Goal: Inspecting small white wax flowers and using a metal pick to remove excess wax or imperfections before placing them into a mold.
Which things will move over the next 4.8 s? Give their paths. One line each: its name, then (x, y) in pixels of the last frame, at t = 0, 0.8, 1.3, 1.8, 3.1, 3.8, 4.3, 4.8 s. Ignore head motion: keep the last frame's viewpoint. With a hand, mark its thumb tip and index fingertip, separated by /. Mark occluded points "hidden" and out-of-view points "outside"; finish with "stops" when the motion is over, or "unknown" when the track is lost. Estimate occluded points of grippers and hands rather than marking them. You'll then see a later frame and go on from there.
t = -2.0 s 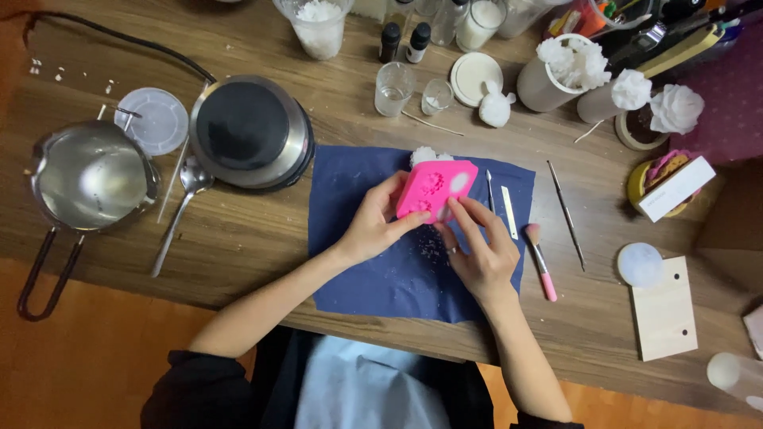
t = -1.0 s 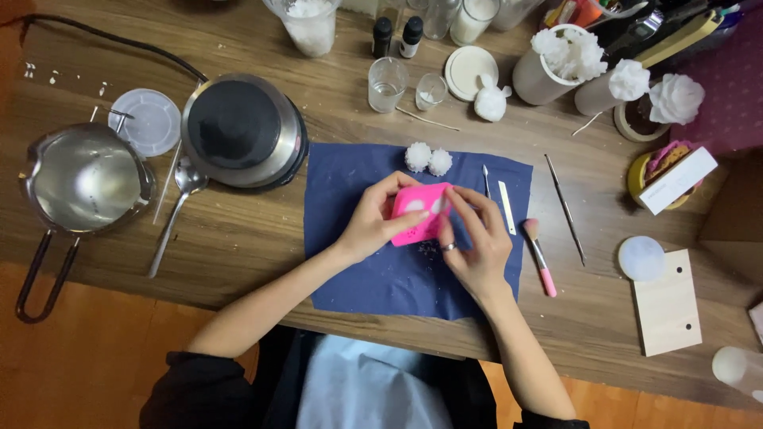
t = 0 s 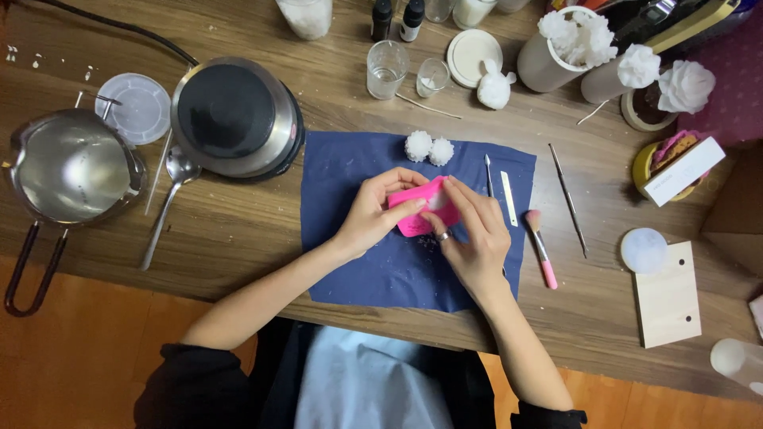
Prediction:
small white wax flower: (436, 201) (429, 201) (430, 203) (430, 203) (434, 202) (439, 202) (442, 202) (456, 197)
small white wax flower: hidden (402, 219) (404, 221) (403, 220) (406, 223) (416, 230) (417, 228) (417, 220)
left hand: (427, 201)/(429, 182) (427, 195)/(432, 183) (422, 190)/(430, 187) (417, 188)/(431, 190) (415, 190)/(420, 160) (423, 198)/(419, 160) (424, 197)/(418, 159) (418, 189)/(407, 156)
right hand: (425, 209)/(446, 182) (420, 215)/(437, 185) (421, 216)/(445, 188) (419, 217)/(442, 189) (414, 220)/(435, 187) (423, 215)/(440, 186) (428, 211)/(441, 187) (446, 198)/(456, 178)

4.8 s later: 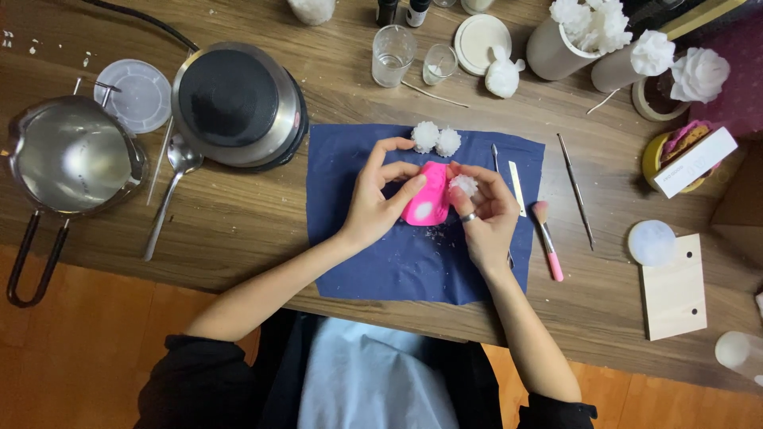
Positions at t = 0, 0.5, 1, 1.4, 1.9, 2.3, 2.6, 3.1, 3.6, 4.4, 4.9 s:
pink silicone mold: (428, 195) (410, 170) (400, 168) (412, 162) (430, 163) (442, 172) (424, 171) (417, 176) (432, 184) (428, 219) (430, 215)
small white wax flower: (463, 187) (488, 185) (479, 193) (483, 196) (483, 201) (482, 206) hidden hidden hidden hidden hidden
small white wax flower: (423, 210) (390, 185) (382, 184) (400, 185) (422, 188) (454, 192) (446, 186) (440, 188) (455, 190) (445, 208) (427, 202)
left hand: (424, 178)/(413, 144) (381, 146)/(383, 133) (392, 148)/(390, 130) (397, 149)/(393, 138) (411, 155)/(417, 130) (433, 195)/(421, 161) (433, 197)/(415, 171) (433, 198)/(420, 171) (425, 190)/(431, 178) (434, 191)/(439, 196) (430, 182)/(429, 194)
right hand: (453, 187)/(463, 167) (483, 186)/(490, 158) (457, 212)/(474, 162) (456, 195)/(474, 162) (437, 208)/(460, 185) (444, 199)/(469, 175) (442, 197)/(460, 178) (436, 196)/(451, 173) (470, 190)/(463, 185) (468, 195)/(452, 204) (445, 200)/(440, 203)

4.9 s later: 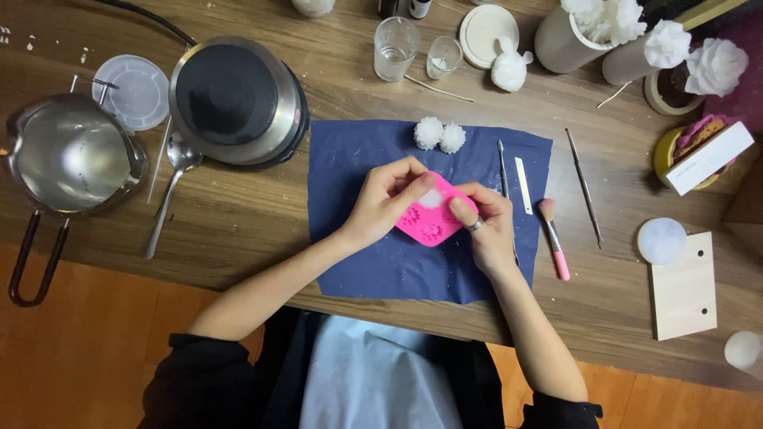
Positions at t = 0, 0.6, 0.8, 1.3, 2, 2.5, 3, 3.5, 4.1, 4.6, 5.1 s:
pink silicone mold: (434, 211) (439, 219) (444, 213) (455, 223) (468, 161) (450, 160) (432, 161) (434, 161) (433, 167) (439, 170) (431, 166)
small white wax flower: (430, 198) (436, 201) (438, 201) (441, 210) (446, 184) (442, 188) (443, 184) (449, 185) (453, 192) stops
left hand: (434, 177)/(433, 190) (432, 174)/(432, 195) (435, 178)/(437, 192) (437, 184)/(440, 201) (437, 179)/(445, 156) (435, 198)/(439, 157) (438, 194)/(437, 156) (435, 196)/(434, 153) (437, 206)/(435, 155) (443, 203)/(447, 168) (450, 199)/(449, 167)
right hand: (449, 196)/(445, 198) (467, 194)/(452, 202) (466, 189)/(456, 200) (469, 185)/(456, 197) (457, 192)/(469, 177) (465, 188)/(463, 173) (443, 200)/(454, 175) (441, 198)/(467, 168) (441, 202)/(470, 170) (447, 204)/(473, 175) (440, 207)/(468, 177)

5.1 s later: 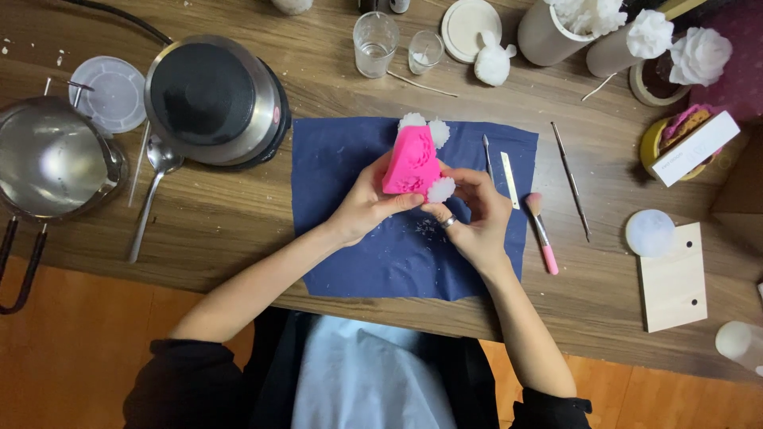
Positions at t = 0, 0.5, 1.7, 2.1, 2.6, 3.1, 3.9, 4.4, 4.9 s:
pink silicone mold: (412, 162) (421, 164) (425, 147) (387, 111) (331, 228) (319, 228) (298, 218) stops
small white wax flower: (441, 189) (445, 190) (443, 177) (468, 186) (459, 297) (471, 306) (403, 323) (407, 213) (420, 222)
left hand: (431, 195)/(430, 163) (428, 195)/(424, 175) (414, 172)/(408, 157) (355, 135)/(354, 110) (298, 253)/(293, 219) (280, 259)/(271, 228) (333, 267)/(369, 253) (389, 198)/(416, 173) (430, 234)/(452, 200)
right hand: (424, 204)/(451, 173) (418, 207)/(441, 168) (459, 181)/(453, 156) (486, 181)/(480, 154) (476, 301)/(474, 272) (490, 315)/(491, 284) (444, 339)/(422, 290) (541, 252)/(541, 233) (517, 200)/(524, 197)

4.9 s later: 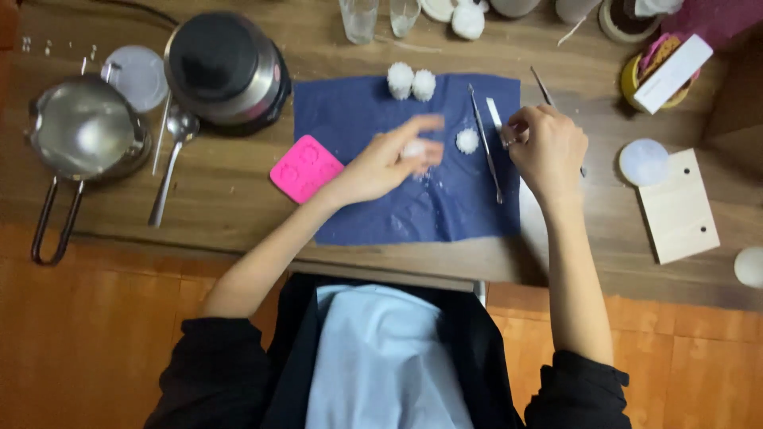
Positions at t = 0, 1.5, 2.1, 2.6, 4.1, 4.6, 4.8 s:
small white wax flower: (414, 150) (399, 119) (411, 126) (401, 110) (420, 136) stops
flat metal craft blade: (496, 120) hidden (490, 118) (462, 144) (439, 142) (442, 151) (444, 154)
left hand: (424, 160)/(441, 125) (408, 125)/(419, 98) (420, 143)/(428, 110) (401, 114)/(409, 99) (420, 135)/(421, 125) (418, 135)/(426, 131) (418, 134)/(430, 132)
right hand: (508, 136)/(513, 130) (461, 121)/(463, 121) (481, 112)/(489, 113) (460, 128)/(466, 129) (438, 127)/(441, 132) (449, 130)/(453, 133) (442, 138)/(442, 143)

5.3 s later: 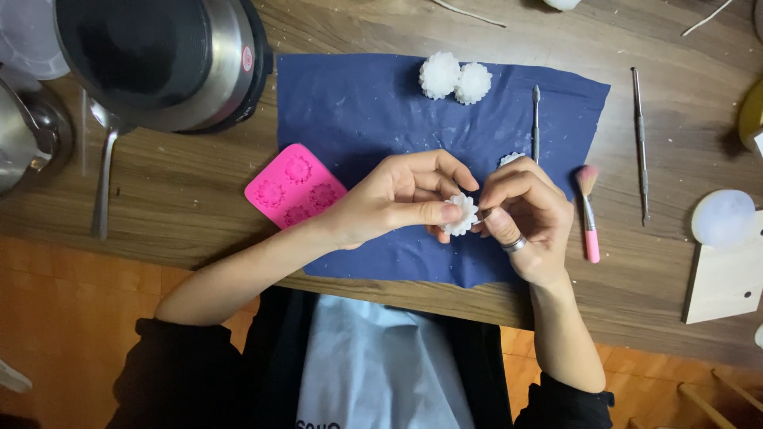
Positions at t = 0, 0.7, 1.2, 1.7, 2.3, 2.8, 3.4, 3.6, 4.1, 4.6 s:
flat metal craft blade: (483, 214) (486, 217) (483, 214) (484, 219) (487, 221) (486, 215) (491, 219) (499, 210) stops
left hand: (460, 212)/(478, 191) (461, 213)/(474, 198) (460, 214)/(474, 200) (461, 211)/(476, 201) (461, 210)/(477, 200) (461, 213)/(479, 204) (461, 219)/(479, 197) (462, 213)/(472, 199) (466, 222)/(471, 209) (465, 223)/(473, 213)
right hand: (486, 207)/(484, 205) (485, 211)/(489, 202) (484, 208)/(489, 201) (482, 214)/(485, 206) (484, 217)/(491, 205) (483, 211)/(489, 202) (489, 213)/(494, 203) (498, 204)/(507, 198) (508, 208)/(501, 220) (502, 211)/(501, 222)

